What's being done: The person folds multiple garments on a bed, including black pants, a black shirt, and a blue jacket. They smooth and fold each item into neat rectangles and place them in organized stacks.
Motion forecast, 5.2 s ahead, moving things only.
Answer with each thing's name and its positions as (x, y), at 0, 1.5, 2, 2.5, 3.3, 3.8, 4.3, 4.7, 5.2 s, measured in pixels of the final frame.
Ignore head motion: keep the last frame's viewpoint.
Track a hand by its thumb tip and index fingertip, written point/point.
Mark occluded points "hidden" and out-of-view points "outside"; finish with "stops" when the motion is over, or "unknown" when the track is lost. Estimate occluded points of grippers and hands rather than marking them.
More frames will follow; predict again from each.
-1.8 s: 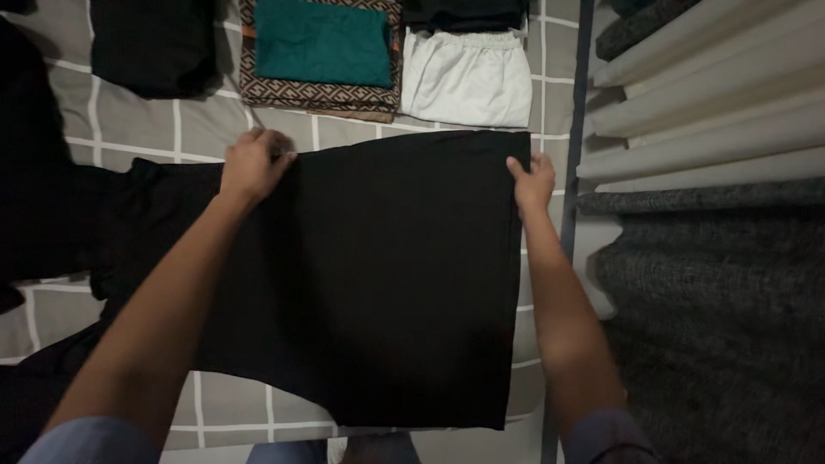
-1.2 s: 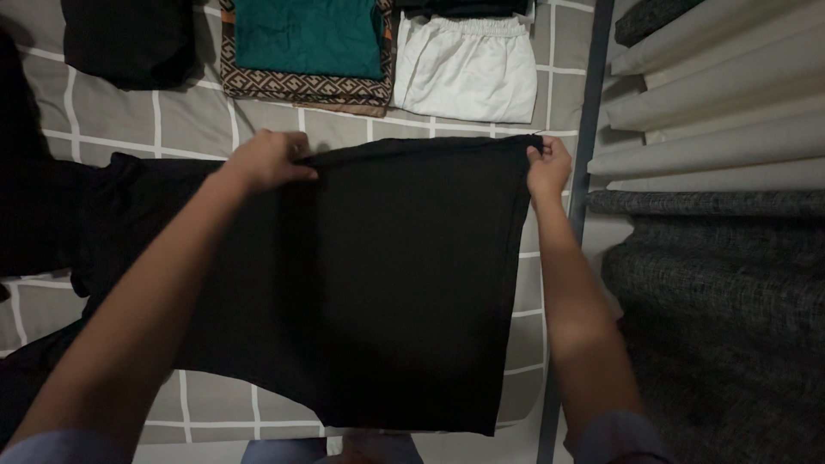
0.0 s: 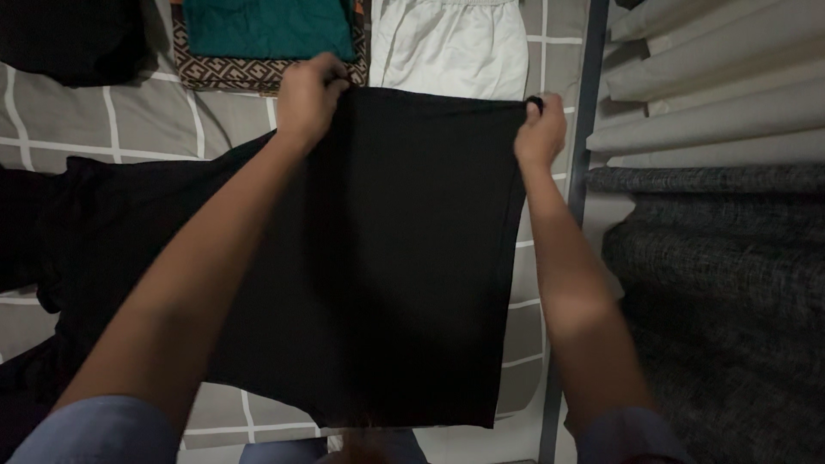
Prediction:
black sleeveless top: (348, 264) (362, 250) (348, 250) (328, 262) (329, 250) (315, 241) (328, 243) (295, 256) (305, 222)
left hand: (342, 83)/(340, 73) (486, 154)/(483, 144) (501, 168)/(506, 169) (458, 166)/(479, 139) (155, 158)/(143, 138) (84, 217)/(53, 211) (86, 320)/(63, 311) (52, 320)/(68, 313) (78, 300)/(77, 295)
right hand: (533, 104)/(539, 101) (475, 377)/(478, 382) (467, 389)/(470, 394) (473, 374)/(489, 379) (438, 349)/(456, 327) (459, 360)/(490, 356) (465, 383)/(481, 385) (496, 358)/(512, 347) (483, 249)/(491, 254)

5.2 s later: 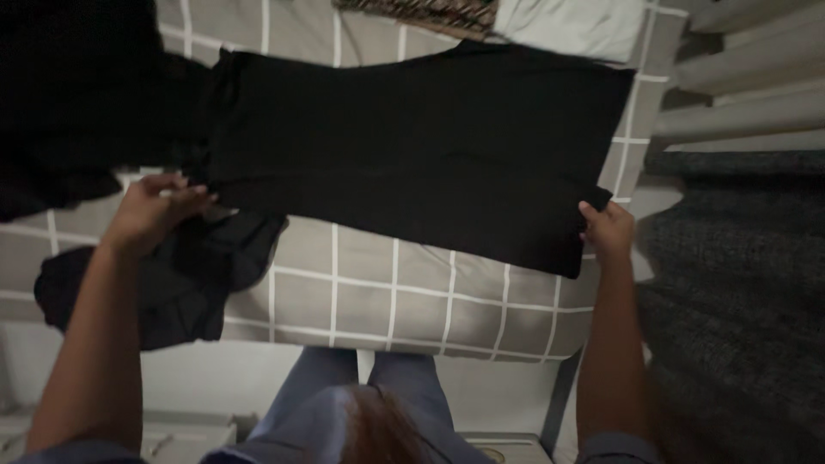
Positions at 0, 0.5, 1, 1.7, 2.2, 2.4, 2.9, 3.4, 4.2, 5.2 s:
black sleeveless top: (419, 148) (405, 156) (390, 133) (409, 140) (407, 137) (409, 136) (412, 160) (401, 154) (377, 180) (351, 133)
left hand: (190, 191)/(187, 186) (182, 172)/(185, 172) (175, 162)/(166, 160) (201, 169)/(154, 142) (383, 191)/(369, 164) (366, 177)/(353, 156) (206, 98)/(184, 67) (182, 82)/(173, 73) (183, 100)/(176, 85) (404, 185)/(414, 165)
right hand: (581, 204)/(586, 211) (571, 222)/(576, 218) (561, 244)/(565, 238) (569, 246)/(563, 248) (573, 248)/(566, 256) (572, 249)/(575, 253) (580, 142)/(600, 125) (566, 70)/(609, 33) (598, 204)/(594, 205) (558, 198)/(567, 193)

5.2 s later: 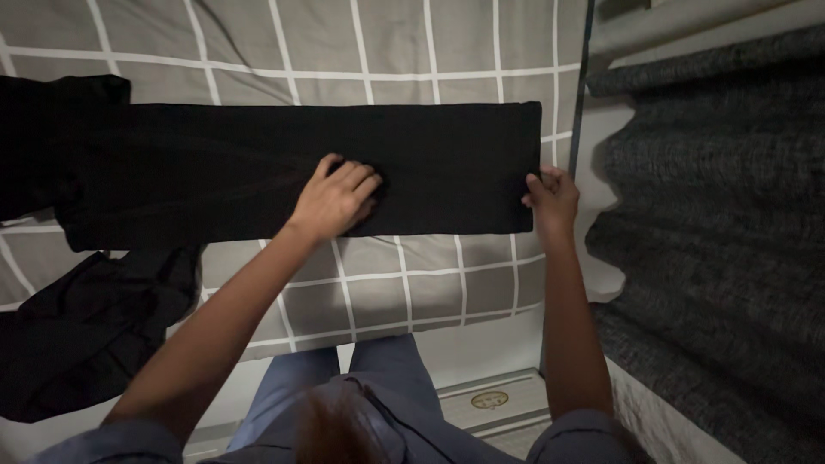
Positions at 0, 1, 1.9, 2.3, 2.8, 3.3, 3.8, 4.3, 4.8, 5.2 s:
black sleeveless top: (303, 161) (333, 184) (330, 196) (328, 196) (330, 203) (364, 209) (383, 209) (290, 229) (311, 221) (320, 211)
left hand: (370, 204)/(375, 181) (130, 155)/(106, 116) (81, 146)/(65, 140) (201, 177)/(184, 145) (155, 222)/(103, 218) (160, 284)/(150, 279) (198, 279)/(188, 273) (218, 262)/(221, 238) (180, 227)/(241, 200) (243, 218)/(236, 210)
right hand: (533, 177)/(542, 169) (533, 135)/(545, 129) (540, 157)/(556, 159) (530, 190)/(538, 182) (537, 214)/(534, 189) (586, 215)/(584, 176) (601, 244)/(620, 174) (348, 270)/(349, 184) (249, 258)/(226, 187) (273, 242)/(267, 201)

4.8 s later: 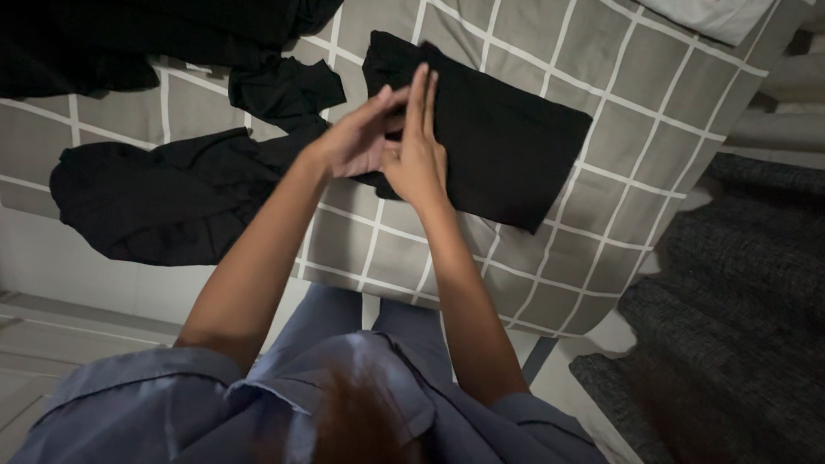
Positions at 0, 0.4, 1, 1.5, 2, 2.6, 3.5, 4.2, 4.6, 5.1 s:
black sleeveless top: (477, 142) (478, 137) (455, 137) (462, 139) (476, 142) (433, 134) (405, 139) (410, 138) (418, 82) (444, 133)
left hand: (378, 90)/(410, 92) (403, 110)/(386, 99) (375, 105)/(360, 75) (447, 138)/(458, 90) (464, 172)/(468, 95) (449, 184)/(486, 115) (371, 105)/(363, 102) (381, 122)/(374, 100) (352, 41)/(408, 48) (398, 109)/(397, 100)
right hand: (391, 150)/(427, 73) (424, 146)/(449, 104) (511, 142)/(536, 116) (506, 139)/(539, 112) (536, 175)/(582, 161) (473, 184)/(516, 139) (412, 150)/(418, 117) (433, 161)/(458, 145) (432, 172)/(429, 113) (451, 190)/(466, 154)

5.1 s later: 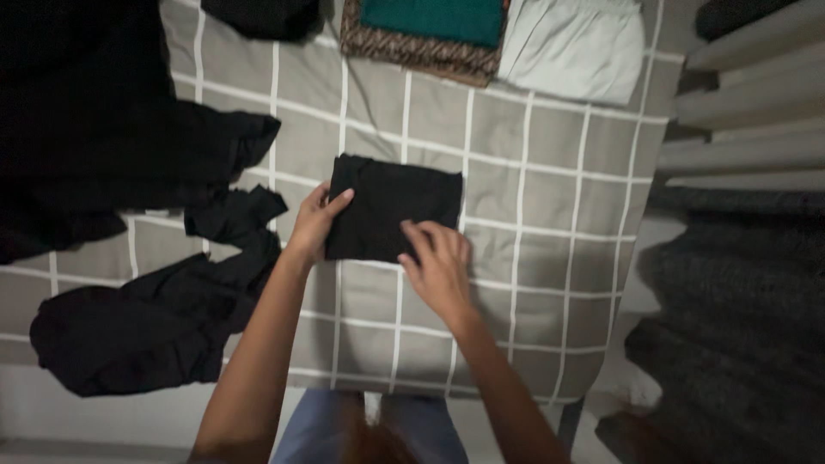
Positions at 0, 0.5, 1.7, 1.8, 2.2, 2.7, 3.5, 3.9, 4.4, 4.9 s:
black sleeveless top: (391, 210) (388, 226) (266, 2) outside outside outside outside outside outside outside
left hand: (347, 197)/(346, 189) (334, 185)/(333, 197) outside outside outside outside outside outside outside (191, 207)/(137, 176)
right hand: (406, 260)/(411, 226) (432, 224)/(451, 221) (416, 9)/(422, 19) outside outside outside outside outside outside (257, 155)/(247, 122)

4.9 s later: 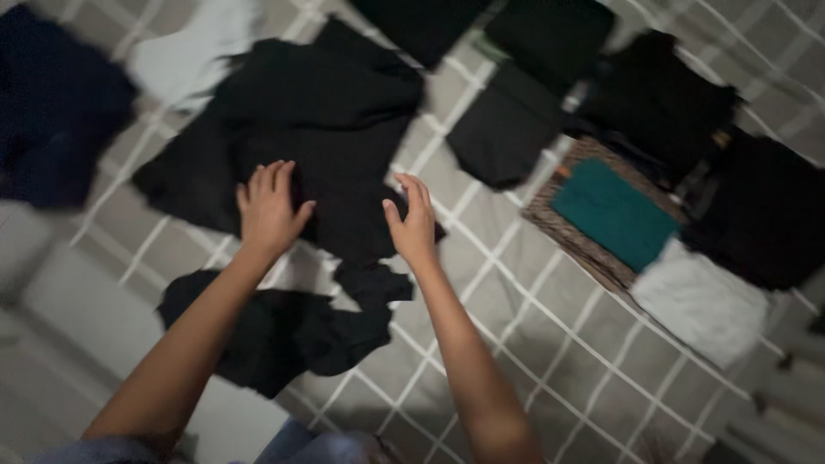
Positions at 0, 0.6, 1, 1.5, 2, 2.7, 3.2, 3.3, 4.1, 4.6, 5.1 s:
black short-sleeved shirt: (303, 200) (317, 204) (363, 237) (527, 279) (600, 358) (713, 388) (615, 425) (596, 408) (678, 367) (650, 372) (684, 390)
left hand: (310, 207)/(289, 165) (264, 229)/(236, 200) (261, 196)/(250, 192) (489, 227)/(497, 214) (703, 363)/(703, 321) (649, 396)/(629, 386) outside outside/(684, 420) (666, 302)/(648, 277) (655, 323)/(633, 305) (633, 341)/(650, 337)
right hand: (391, 202)/(401, 175) (362, 230)/(368, 211) (475, 268)/(478, 255) (699, 345)/(713, 344) (714, 370)/(728, 364) outside (682, 452)/(668, 403) (693, 458)/(682, 410) outside outside outside

